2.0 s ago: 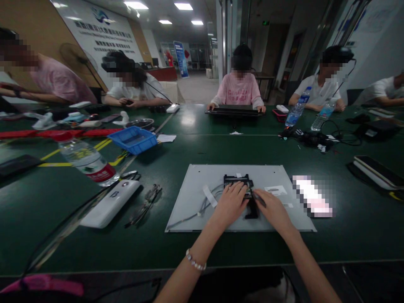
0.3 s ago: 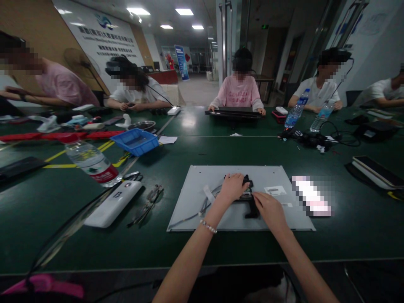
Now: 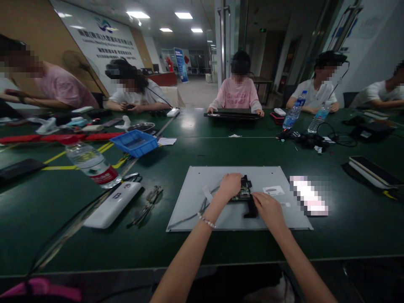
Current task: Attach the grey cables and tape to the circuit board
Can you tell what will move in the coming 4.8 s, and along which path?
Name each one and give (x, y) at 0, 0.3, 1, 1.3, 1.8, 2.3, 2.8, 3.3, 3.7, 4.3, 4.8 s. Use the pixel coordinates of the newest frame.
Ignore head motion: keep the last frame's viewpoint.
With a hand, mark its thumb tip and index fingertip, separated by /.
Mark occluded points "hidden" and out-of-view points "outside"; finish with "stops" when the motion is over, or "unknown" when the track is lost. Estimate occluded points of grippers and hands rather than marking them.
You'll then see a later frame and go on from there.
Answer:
long white tape strip: (208, 194) (208, 194) (207, 193) (207, 193) (207, 192) (204, 189) (201, 187) stops
small white tape piece: (251, 194) (253, 195) (258, 194) stops
small white tape piece: hidden hidden (239, 174) (239, 174) (239, 174) (239, 174) (239, 174) (239, 173) (237, 173) (239, 168) (253, 176)
left hand: (239, 181)/(242, 180) (236, 179)/(242, 177) (226, 182)/(228, 174) (217, 206)/(217, 193) (216, 206)/(217, 200) (204, 201)/(207, 200) (209, 197)/(210, 194) (234, 189)/(231, 170) (234, 195)/(231, 173) stops
right hand: (257, 198)/(252, 195) (260, 198)/(255, 196) (264, 200)/(258, 196) (266, 200)/(259, 194) (267, 199)/(261, 194) (266, 199)/(259, 194) (255, 185)/(250, 181) (241, 175)/(239, 174) (241, 174)/(241, 175) (241, 170)/(241, 171) (256, 177)/(254, 176)

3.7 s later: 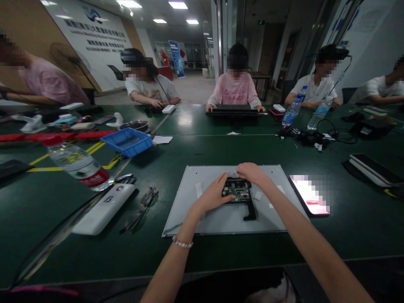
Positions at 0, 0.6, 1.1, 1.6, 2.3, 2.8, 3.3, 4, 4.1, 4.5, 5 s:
small white tape piece: (237, 173) (239, 169) (253, 176) (252, 177) (253, 178) (253, 177) hidden hidden hidden hidden hidden
right hand: (241, 175)/(240, 175) (241, 170)/(240, 171) (256, 177)/(254, 177) (257, 179)/(253, 179) (256, 179)/(253, 179) (256, 177)/(253, 177) (242, 179)/(239, 180) stops

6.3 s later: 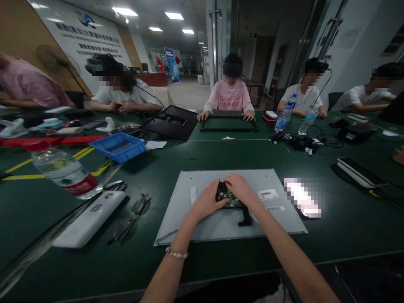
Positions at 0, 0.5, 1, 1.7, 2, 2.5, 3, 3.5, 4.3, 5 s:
grey cables: hidden hidden hidden hidden hidden hidden (204, 205) (203, 206) (200, 213) (210, 200)
left hand: (228, 200)/(222, 179) (227, 200)/(222, 180) (227, 200)/(222, 180) (227, 200)/(222, 179) (228, 200)/(222, 179) (227, 196)/(221, 177) (203, 213)/(203, 199) (199, 211)/(204, 202) (197, 211)/(201, 198) (195, 207)/(198, 196)
right hand: (228, 183)/(224, 184) (235, 182)/(230, 180) (255, 205)/(251, 200) (249, 200)/(248, 203) (248, 200)/(246, 201) (254, 204)/(248, 198) (253, 208)/(246, 200) (256, 203)/(249, 199) (259, 205)/(253, 199) (260, 206)/(253, 199)

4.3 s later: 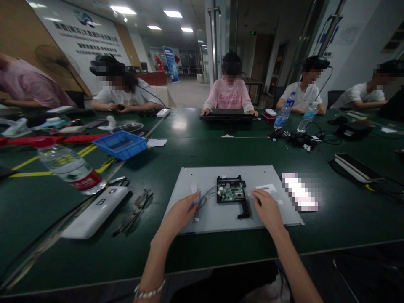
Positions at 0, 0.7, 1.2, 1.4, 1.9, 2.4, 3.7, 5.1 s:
long white tape strip: (194, 189) (196, 191) (200, 193) (201, 195) (201, 199) (202, 199) (202, 201) (199, 197)
grey cables: (199, 206) (193, 212) stops
left hand: (197, 204)/(201, 192) (195, 200)/(198, 191) (204, 201)/(205, 191) (202, 205)/(205, 195) (206, 206)/(203, 196) (201, 204)/(203, 197) (200, 202)/(201, 194) (236, 204)/(239, 190)

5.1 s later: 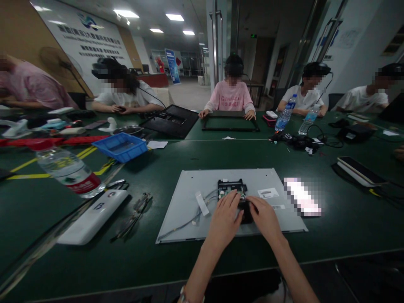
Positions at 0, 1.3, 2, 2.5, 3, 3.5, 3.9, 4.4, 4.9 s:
left hand: (238, 209)/(242, 194) (237, 182)/(243, 178) (232, 183)/(237, 181) (227, 183)/(229, 175) (228, 188)/(227, 182) (228, 188)/(227, 184) (228, 187)/(227, 183) (228, 187)/(227, 183) (229, 183)/(231, 178)
right hand: (253, 205)/(246, 198) (246, 184)/(240, 173) (240, 184)/(231, 176) (241, 177)/(237, 176) (238, 179)/(235, 180) (237, 181)/(234, 183) (237, 182)/(233, 183) (236, 183)/(233, 183) (250, 184)/(244, 183)

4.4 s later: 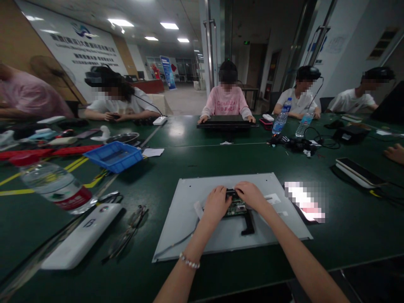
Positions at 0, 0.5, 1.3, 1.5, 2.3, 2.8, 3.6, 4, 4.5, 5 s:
left hand: (229, 196)/(228, 191) (231, 192)/(232, 186) (236, 184)/(238, 187) (240, 184)/(241, 187) (233, 187)/(235, 190) (234, 185)/(235, 183) (234, 226)/(239, 208) (235, 227)/(239, 209) (215, 209)/(216, 195) (202, 206)/(202, 196)
right hand: (238, 191)/(235, 191) (252, 192)/(246, 191) (260, 209)/(251, 206) (263, 209)/(254, 204) (267, 209)/(258, 205) (261, 212)/(256, 204) (255, 211)/(249, 210) (254, 216)/(246, 207) (258, 216)/(252, 206) (260, 216)/(255, 206)

